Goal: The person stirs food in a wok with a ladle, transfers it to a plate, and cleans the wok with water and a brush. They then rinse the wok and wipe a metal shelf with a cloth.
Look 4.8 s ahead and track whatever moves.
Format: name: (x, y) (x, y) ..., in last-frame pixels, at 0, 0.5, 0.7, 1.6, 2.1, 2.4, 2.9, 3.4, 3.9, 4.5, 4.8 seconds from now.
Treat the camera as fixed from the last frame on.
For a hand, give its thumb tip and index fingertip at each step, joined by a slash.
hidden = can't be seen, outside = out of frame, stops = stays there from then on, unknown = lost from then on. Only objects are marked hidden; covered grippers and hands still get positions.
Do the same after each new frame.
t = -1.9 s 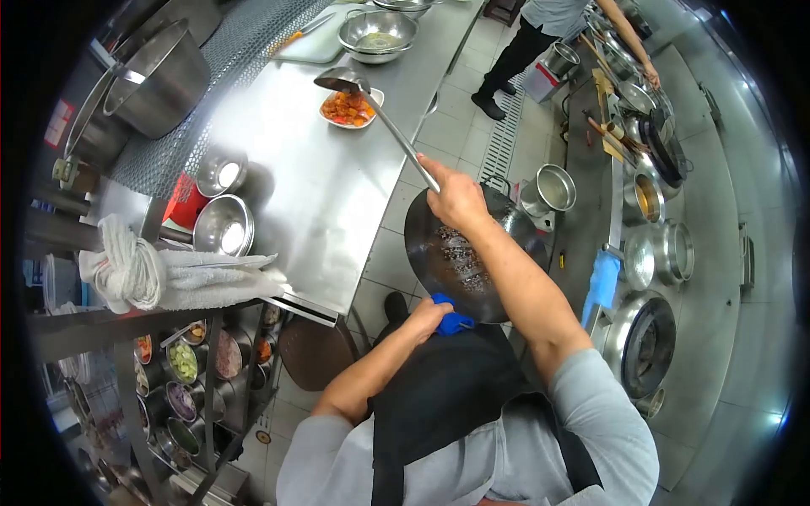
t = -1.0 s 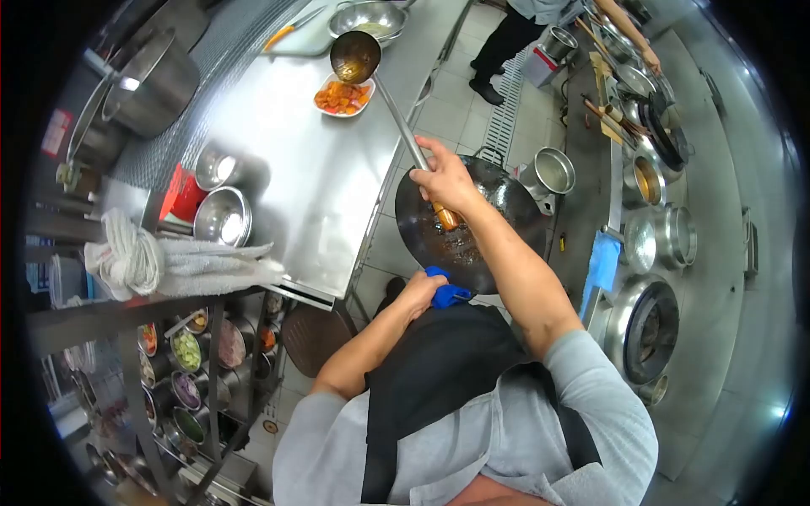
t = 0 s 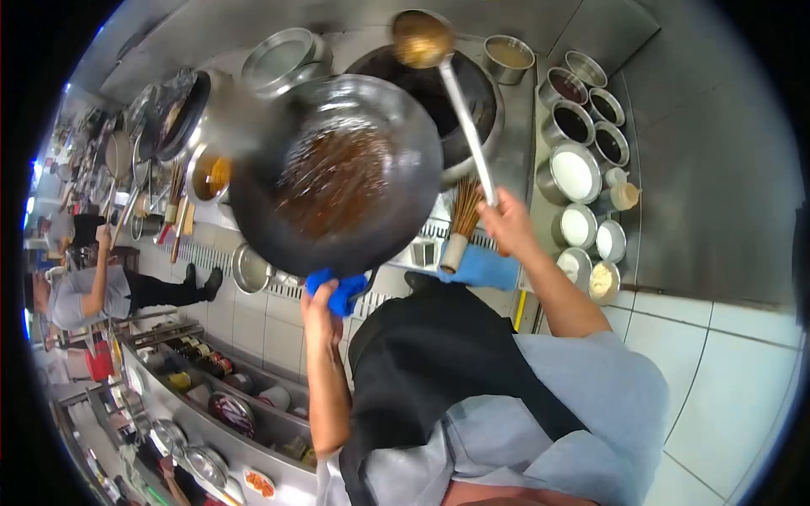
black wok: (335, 175) (405, 102) stops
steel ladle with wooden grip: (461, 114) (517, 81) (513, 62) (241, 84) (279, 111) (367, 117) (428, 119) (257, 81) (237, 80) (392, 117) (440, 112)
dark blue cloth: (338, 290) (388, 177) (394, 170) (303, 220) stops
left hand: (329, 278)/(328, 270) (379, 161)/(380, 161) (385, 156)/(388, 157) (300, 228)/(288, 205) (324, 211)/(322, 183) (384, 187)/(386, 173) (331, 237)/(320, 214) (259, 258)/(250, 247) (256, 260)/(251, 243) (389, 285)/(392, 271) (421, 288)/(420, 277)
right hand: (474, 201)/(475, 197) (512, 99)/(517, 97) (500, 98)/(514, 83) (245, 92)/(248, 93) (279, 146)/(279, 143) (364, 170)/(370, 154) (431, 185)/(439, 156) (258, 106)/(264, 97) (244, 94)/(247, 94) (388, 180)/(399, 156) (438, 169)/(453, 141)

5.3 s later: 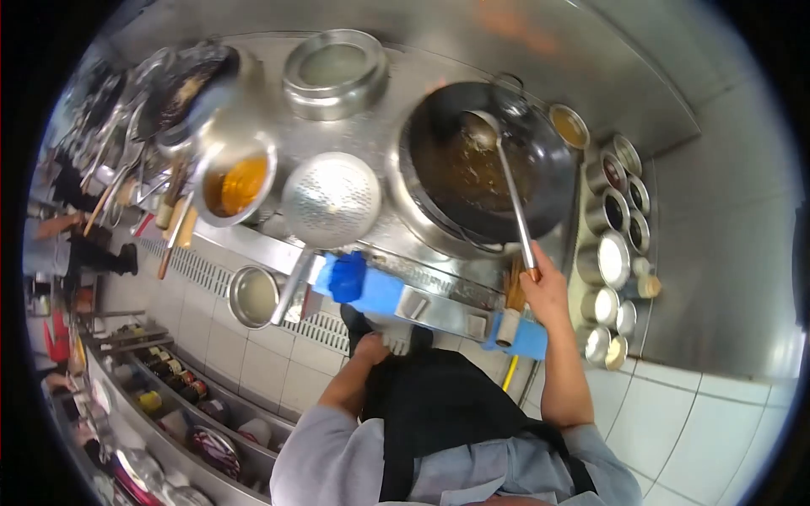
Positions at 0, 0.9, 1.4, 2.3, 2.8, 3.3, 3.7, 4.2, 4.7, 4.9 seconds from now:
steel ladle with wooden grip: (511, 192) (309, 72) (484, 193) (517, 253) (428, 228) (408, 215) (404, 220) (413, 229) (412, 238) (416, 239)
bamboo wok brush: (513, 304) (513, 304) (513, 304) (584, 243) (490, 155) (484, 158) (485, 173) (495, 167) (480, 185) (484, 183)
left hand: (386, 342)/(378, 331) (280, 305)/(277, 296) (386, 256)/(399, 246) (445, 266)/(453, 262) (402, 255)/(413, 250) (375, 246)/(391, 245) (362, 245)/(381, 247) (367, 251)/(385, 255) (370, 255)/(390, 255) (376, 261)/(394, 259)
right hand: (522, 269)/(528, 236) (332, 88)/(335, 92) (437, 209)/(438, 213) (561, 297)/(587, 268) (495, 195)/(505, 170) (490, 192)/(502, 180) (499, 191)/(509, 182) (499, 196)/(510, 189) (509, 200)/(517, 195) (501, 207)/(509, 203)

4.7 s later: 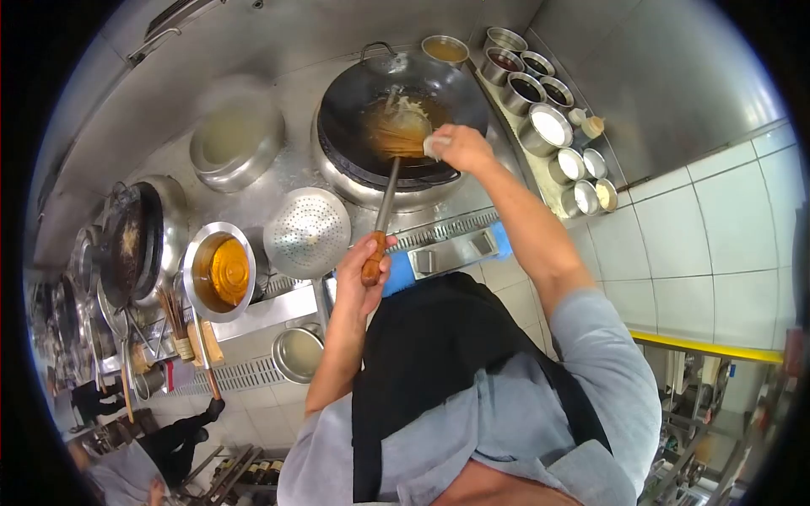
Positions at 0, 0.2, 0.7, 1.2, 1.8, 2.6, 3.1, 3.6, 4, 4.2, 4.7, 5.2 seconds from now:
steel ladle with wooden grip: (387, 200) (390, 198) (405, 172) (493, 168) (528, 220) (517, 199) stops
dark blue cloth: (363, 279) (363, 279) (363, 279) (363, 279) (363, 279) (356, 269) (359, 262) (375, 274) (403, 264) (395, 277) (413, 246) (435, 190)
bamboo wok brush: (406, 138) (408, 135) (531, 44) (552, 99) (601, 227) (379, 112) (396, 97) (426, 114) (385, 136) (436, 108) (443, 135) (417, 129)
left hand: (366, 238)/(379, 230) (374, 239)/(385, 230) (398, 237)/(386, 217) (495, 252)/(485, 233) (523, 274)/(514, 261) (365, 277)/(335, 276) (359, 278)/(339, 272) (365, 281)/(354, 272) (399, 250)/(389, 247) (393, 258)/(383, 252) (406, 224)/(403, 222) (427, 168)/(432, 176)
right hand: (434, 133)/(438, 126) (433, 142)/(437, 135) (527, 87)/(548, 60) (567, 155)/(571, 130) (615, 256)/(611, 241) (395, 126)/(395, 111) (415, 112)/(410, 95) (461, 116)/(445, 104) (420, 145)/(410, 127) (458, 115)/(448, 97) (473, 138)/(458, 123) (453, 135)/(440, 122)

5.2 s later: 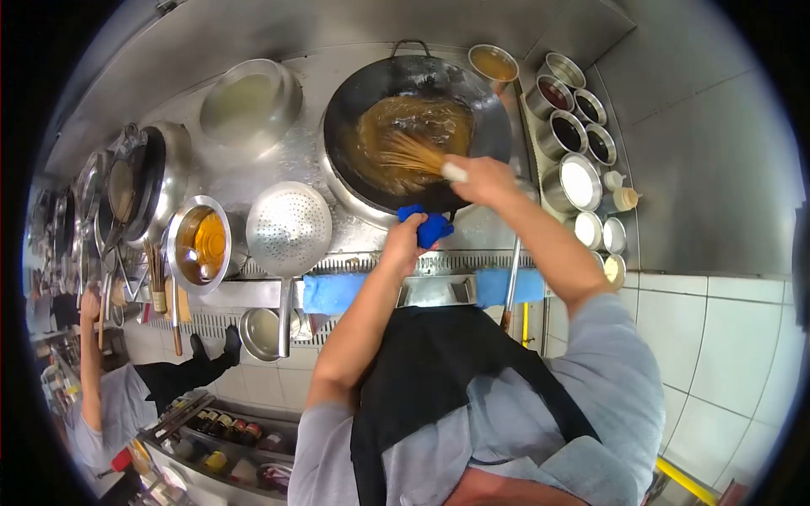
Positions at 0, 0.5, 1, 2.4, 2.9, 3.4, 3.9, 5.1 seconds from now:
dark blue cloth: (427, 225) (408, 237) (373, 293) (355, 294) (362, 298) (371, 291) (361, 283) (343, 291)
bamboo wok brush: (421, 157) (394, 159) (380, 135) (436, 127) (401, 147) (386, 143) (378, 130) (447, 119)
left hand: (418, 207)/(424, 214) (394, 222)/(405, 220) (359, 279)/(368, 271) (347, 281)/(351, 272) (353, 286)/(356, 277) (363, 281)/(365, 272) (353, 273)/(357, 263) (336, 281)/(340, 270)
right hand: (457, 177)/(449, 156) (434, 187)/(424, 160) (409, 171)/(403, 141) (459, 159)/(456, 148) (437, 183)/(431, 166) (420, 179)/(414, 154) (401, 168)/(401, 143) (456, 149)/(458, 127)

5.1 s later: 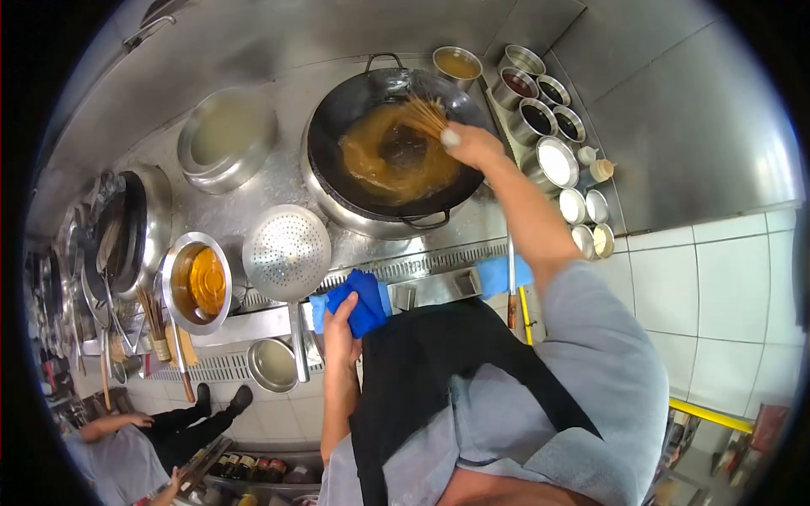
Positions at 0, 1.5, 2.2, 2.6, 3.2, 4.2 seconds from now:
black wok: (400, 143) (413, 149) (424, 167) (445, 152) (510, 143) (440, 147)
steel ladle with wooden grip: (511, 258) (511, 258) (527, 245) (555, 234) (519, 225) (524, 232)
dark blue cloth: (358, 301) (400, 223) (397, 253) (387, 237) (407, 226) (371, 224)
bamboo wok brush: (429, 121) (491, 217) (486, 245) stops
left hand: (351, 291)/(353, 280) (414, 201)/(420, 210) (429, 239)/(430, 240) (432, 225)/(424, 228) (465, 226)/(445, 203) (385, 213)/(391, 216)
right hand: (443, 148)/(440, 128) (491, 263)/(513, 235) (526, 298)/(528, 291) (564, 296)/(558, 290) (536, 288)/(535, 284) (545, 284)/(549, 271)

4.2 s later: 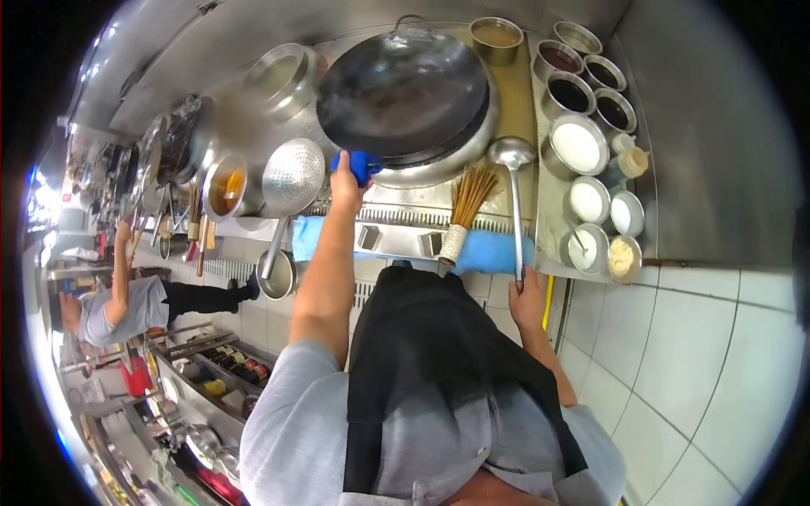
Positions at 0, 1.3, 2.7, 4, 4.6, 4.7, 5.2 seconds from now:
black wok: (402, 96) (368, 132) stops
dark blue cloth: (359, 166) (387, 239) stops
left hand: (342, 149)/(355, 156) (363, 427)/(359, 429) outside outside outside outside outside
right hand: (515, 277)/(524, 263) (416, 279)/(417, 269) (368, 351)/(368, 349) outside outside (363, 467)/(363, 456) (438, 345)/(441, 333)

